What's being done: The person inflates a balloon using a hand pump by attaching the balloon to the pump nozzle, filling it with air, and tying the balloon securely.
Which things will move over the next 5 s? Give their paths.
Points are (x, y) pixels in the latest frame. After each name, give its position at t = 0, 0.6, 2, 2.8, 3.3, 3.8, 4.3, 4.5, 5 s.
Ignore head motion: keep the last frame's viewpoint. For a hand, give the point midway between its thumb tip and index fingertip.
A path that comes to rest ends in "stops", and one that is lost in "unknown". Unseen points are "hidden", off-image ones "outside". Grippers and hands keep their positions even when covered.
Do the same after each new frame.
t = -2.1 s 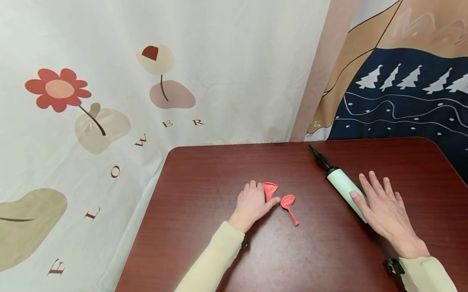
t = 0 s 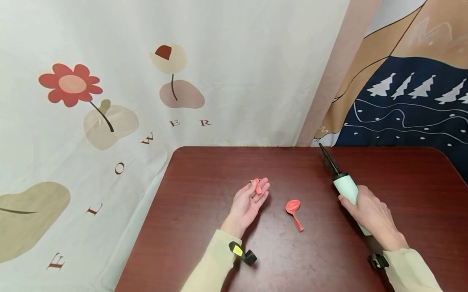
red balloon: (257, 185) (260, 179) (266, 175) (264, 175) (266, 172) (268, 167) stops
mint green hand pump: (349, 192) (336, 212) (312, 225) (308, 225) (308, 222) (309, 220) stops
left hand: (252, 181) (253, 174) (262, 172) (269, 180) (274, 177) (265, 179) stops
right hand: (344, 196) (330, 212) (304, 229) (299, 227) (298, 223) (300, 220) stops

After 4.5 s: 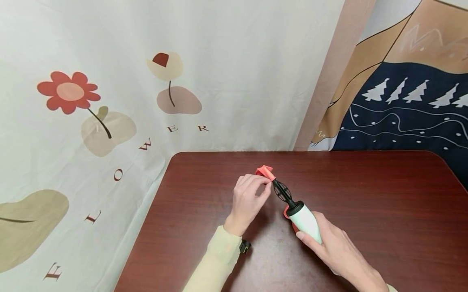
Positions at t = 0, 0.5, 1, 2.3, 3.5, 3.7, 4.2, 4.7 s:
red balloon: (265, 172) (267, 170) (270, 167) (263, 165) (266, 159) stops
mint green hand pump: (306, 224) (307, 221) (308, 217) (302, 212) (305, 205) stops
left hand: (263, 182) (263, 182) (267, 179) (267, 170) (262, 170) (260, 172) (258, 171) (261, 170)
right hand: (296, 225) (296, 222) (301, 219) (298, 212) (299, 205) stops

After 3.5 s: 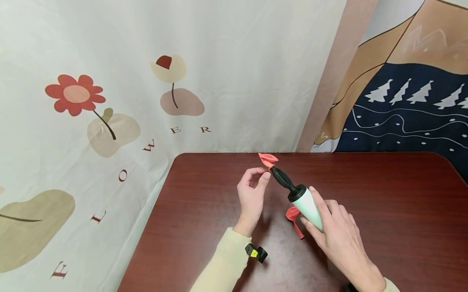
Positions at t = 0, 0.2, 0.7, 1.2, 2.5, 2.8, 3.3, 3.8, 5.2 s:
red balloon: (268, 160) (267, 162) (265, 161) (267, 162) (264, 166) (262, 165) (225, 157) (216, 155) (249, 163)
mint green hand pump: (307, 206) (307, 207) (304, 207) (306, 206) (301, 214) (300, 214) (293, 219) (295, 225) (286, 215)
left hand: (263, 171) (261, 173) (259, 172) (263, 171) (262, 167) (264, 172) (243, 170) (229, 166) (246, 170)
right hand: (301, 207) (300, 207) (299, 207) (302, 207) (296, 214) (294, 220) (296, 233) (299, 242) (284, 230)

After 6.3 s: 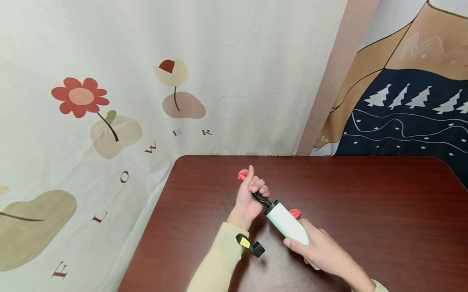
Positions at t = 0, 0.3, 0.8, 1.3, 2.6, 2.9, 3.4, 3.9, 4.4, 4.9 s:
red balloon: (243, 174) (236, 169) (218, 160) (227, 163) (236, 162) (233, 162) (218, 159) (237, 163) (214, 160) (230, 162)
mint green hand pump: (286, 223) (286, 224) (297, 235) (290, 225) (288, 221) (284, 219) (295, 232) (290, 223) (290, 229) (288, 225)
left hand: (244, 177) (242, 175) (232, 168) (244, 174) (250, 174) (245, 172) (233, 168) (252, 176) (231, 169) (246, 175)
right hand: (284, 238) (284, 239) (304, 255) (290, 240) (287, 237) (284, 235) (299, 251) (288, 237) (292, 245) (287, 240)

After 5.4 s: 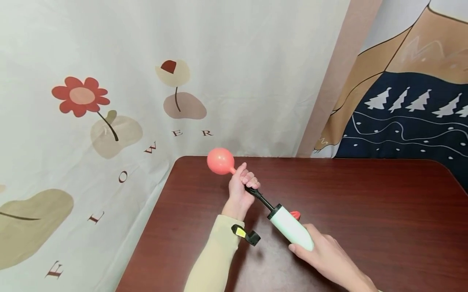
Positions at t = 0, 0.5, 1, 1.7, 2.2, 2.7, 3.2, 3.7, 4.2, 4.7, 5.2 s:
red balloon: (221, 161) (224, 160) (239, 161) (237, 157) (235, 162) (227, 157) (238, 161) (229, 157) (238, 156) (227, 156) (230, 162)
left hand: (237, 171) (242, 171) (252, 174) (250, 171) (247, 174) (238, 168) (250, 173) (242, 168) (249, 168) (243, 168) (244, 173)
right hand: (288, 240) (291, 245) (281, 238) (283, 243) (279, 238) (283, 245) (277, 232) (288, 248) (285, 235) (290, 252) (283, 242)

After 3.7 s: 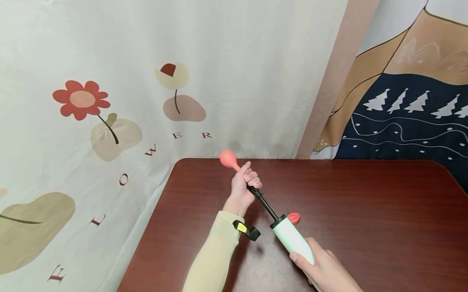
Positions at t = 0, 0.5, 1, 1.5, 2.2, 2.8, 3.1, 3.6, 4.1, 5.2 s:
red balloon: (229, 159) (238, 158) (227, 157) (230, 164) (239, 161) (218, 156) (221, 158) (234, 160) (214, 159) (212, 161)
mint green hand pump: (289, 235) (288, 225) (290, 234) (285, 227) (287, 226) (294, 238) (291, 238) (286, 226) (293, 239) (291, 238)
left hand: (242, 170) (249, 170) (242, 170) (244, 174) (253, 178) (235, 168) (238, 171) (249, 175) (229, 170) (230, 171)
right hand: (288, 250) (285, 237) (290, 254) (283, 243) (281, 242) (296, 259) (292, 257) (283, 242) (296, 258) (295, 255)

